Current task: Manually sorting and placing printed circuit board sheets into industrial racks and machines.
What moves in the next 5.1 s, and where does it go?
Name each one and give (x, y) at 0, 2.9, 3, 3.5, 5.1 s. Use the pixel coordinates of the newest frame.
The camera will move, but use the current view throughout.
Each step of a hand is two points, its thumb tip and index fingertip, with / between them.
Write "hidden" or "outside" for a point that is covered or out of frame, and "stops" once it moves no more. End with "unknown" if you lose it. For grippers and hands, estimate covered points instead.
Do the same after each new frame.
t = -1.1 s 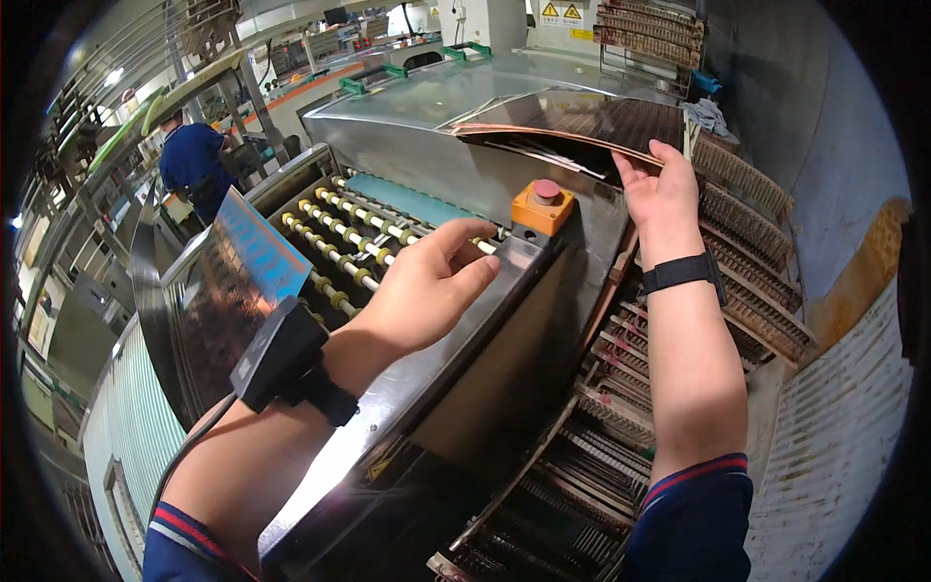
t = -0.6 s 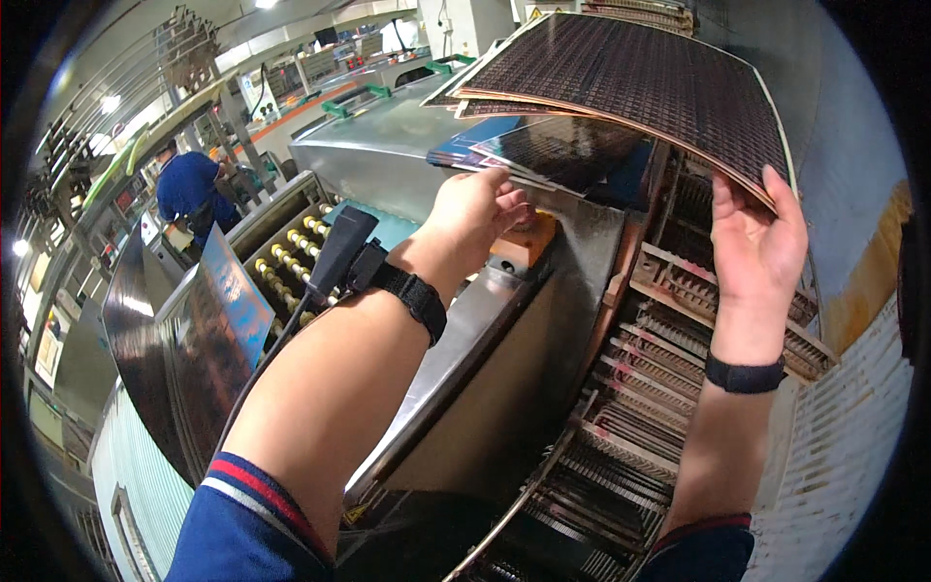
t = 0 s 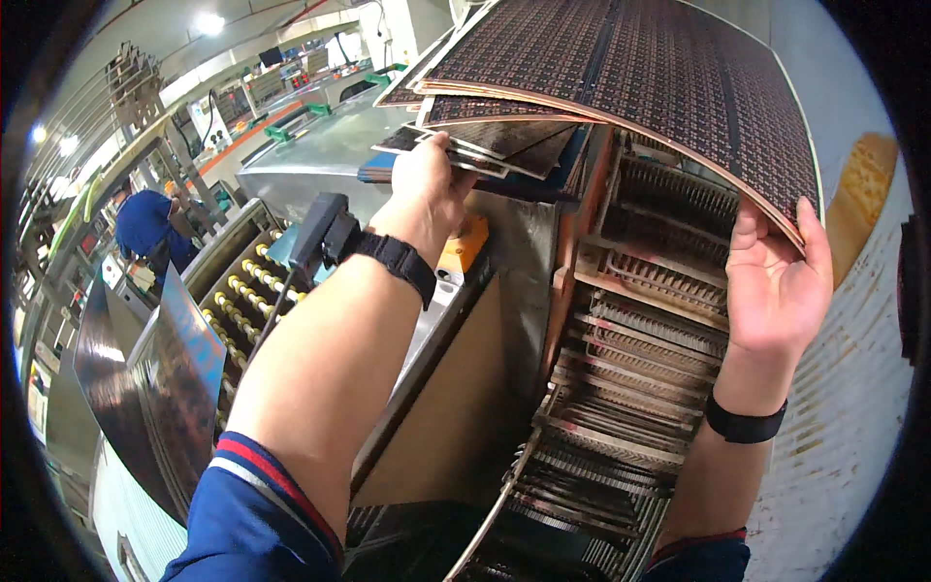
stack of large dark circuit board sheets: (640, 80) (640, 38) (684, 71) (779, 188) (551, 60)
left hand: (439, 132)/(446, 137) (455, 326)/(456, 299) (465, 223)/(484, 241) (485, 189)/(467, 160) unknown
right hand: (808, 210)/(800, 186) (876, 234)/(864, 201) (899, 313)/(896, 275) unknown

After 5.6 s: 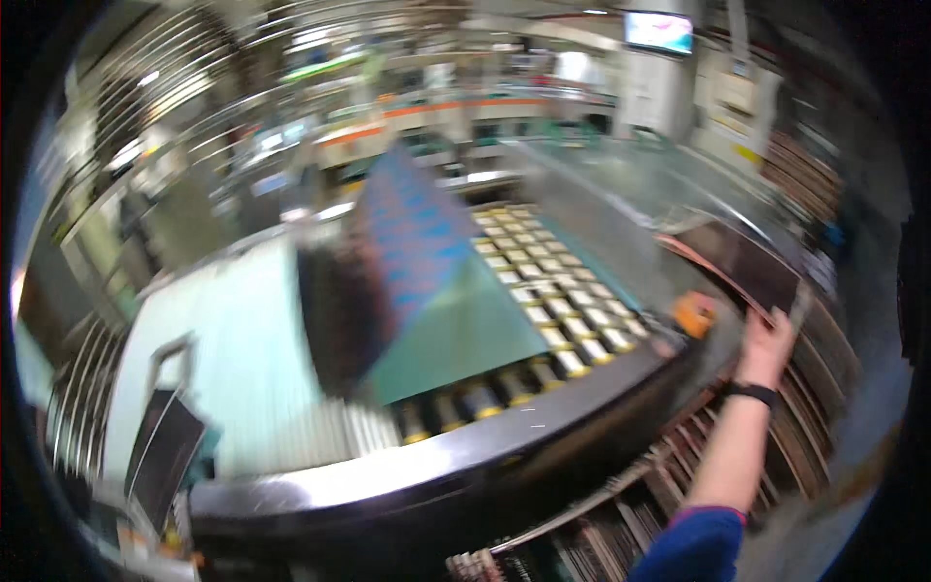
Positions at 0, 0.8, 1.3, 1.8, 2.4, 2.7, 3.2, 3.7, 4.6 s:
light blue circuit board: hidden (107, 458) (140, 458) (153, 461) (154, 456) (158, 466) stops
small dark circuit board: hidden (160, 471) (182, 484) (198, 494) (202, 502) (201, 510) stops
small dark circuit board: hidden hidden (112, 439) (105, 431) (103, 418) (121, 321) (126, 342) (89, 349) (89, 349)
small dark circuit board: hidden hidden hidden hidden hidden (217, 416) (218, 418) (222, 417) (169, 377)
small dark circuit board: hidden hidden hidden hidden hidden (150, 425) (150, 427) (153, 420) (191, 425)
right hand: (770, 305)/(771, 299) (266, 447)/(272, 439) (214, 397)/(226, 369) (206, 413)/(218, 389) (213, 366)/(216, 370) (206, 281)/(204, 274) (194, 300)/(194, 294) (195, 379)/(202, 381) (198, 322)/(199, 323)

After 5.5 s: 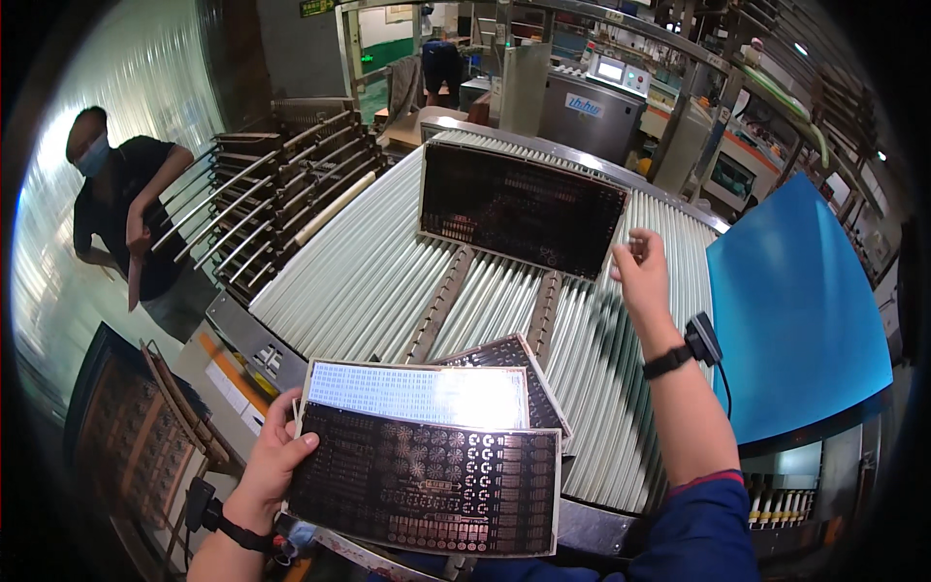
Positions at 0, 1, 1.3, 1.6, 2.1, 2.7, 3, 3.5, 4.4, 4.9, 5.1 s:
slotted metal rack: (487, 320) (487, 320) (487, 320) (487, 320) (487, 320) (487, 320) (487, 320) (487, 320) (376, 432) (121, 486) (82, 464)
light blue circuit board: (417, 396) (320, 392) (287, 352) (320, 314) (156, 269) (419, 206) (481, 230) (495, 228) (299, 179) hidden hidden
small dark circuit board: (425, 482) (359, 464) (343, 429) (367, 401) (492, 197) (578, 236) (489, 173) (489, 173) hidden hidden hidden
small dark circuit board: (516, 367) (516, 215) (519, 211) (509, 215) (509, 215) hidden hidden hidden hidden hidden hidden
left hand: (317, 435)/(307, 394) (215, 436)/(215, 394) (195, 421)/(203, 389) (220, 392)/(230, 359) (127, 373)/(132, 345) (306, 216)/(309, 191) (391, 213)/(397, 198) (369, 331)/(362, 309) outside/(305, 577) unknown
right hand: (616, 251)/(618, 248) (598, 263)/(592, 258) (601, 261)/(600, 263) (526, 371)/(505, 363) (604, 257)/(601, 232) (581, 256)/(576, 243) (585, 297)/(583, 293) (526, 417)/(536, 379) (449, 415)/(443, 377) (373, 405)/(375, 367) (373, 420)/(372, 385)

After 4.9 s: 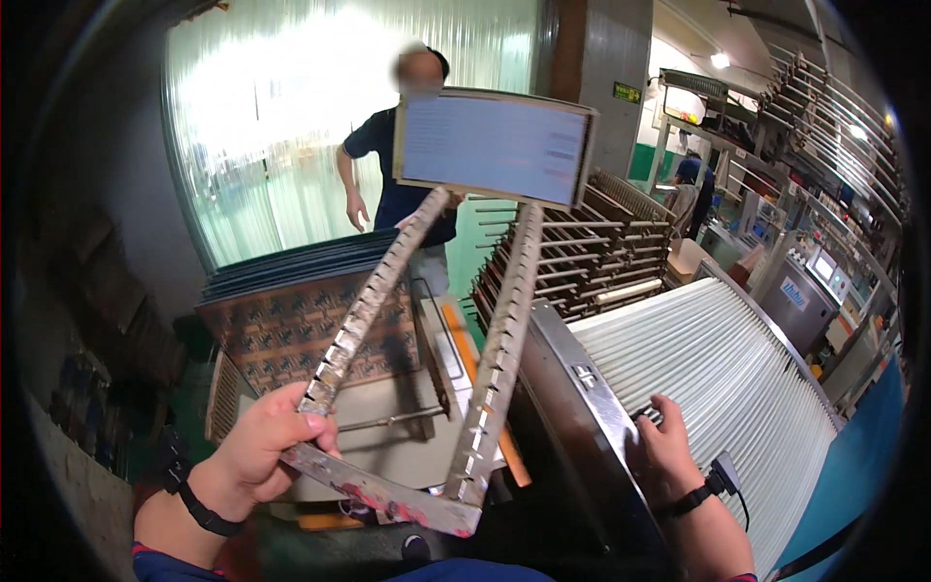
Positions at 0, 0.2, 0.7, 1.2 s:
slotted metal rack: (429, 349) (347, 290) (300, 240) (320, 215)
light blue circuit board: (492, 148) (378, 129) (309, 133) (343, 136)
left hand: (326, 419)/(332, 408) (255, 347)/(261, 344) (238, 288)/(239, 292) (250, 247)/(258, 253)
right hand: (644, 422)/(657, 400) (638, 431)/(652, 409) (637, 432)/(647, 416) (632, 423)/(641, 411)

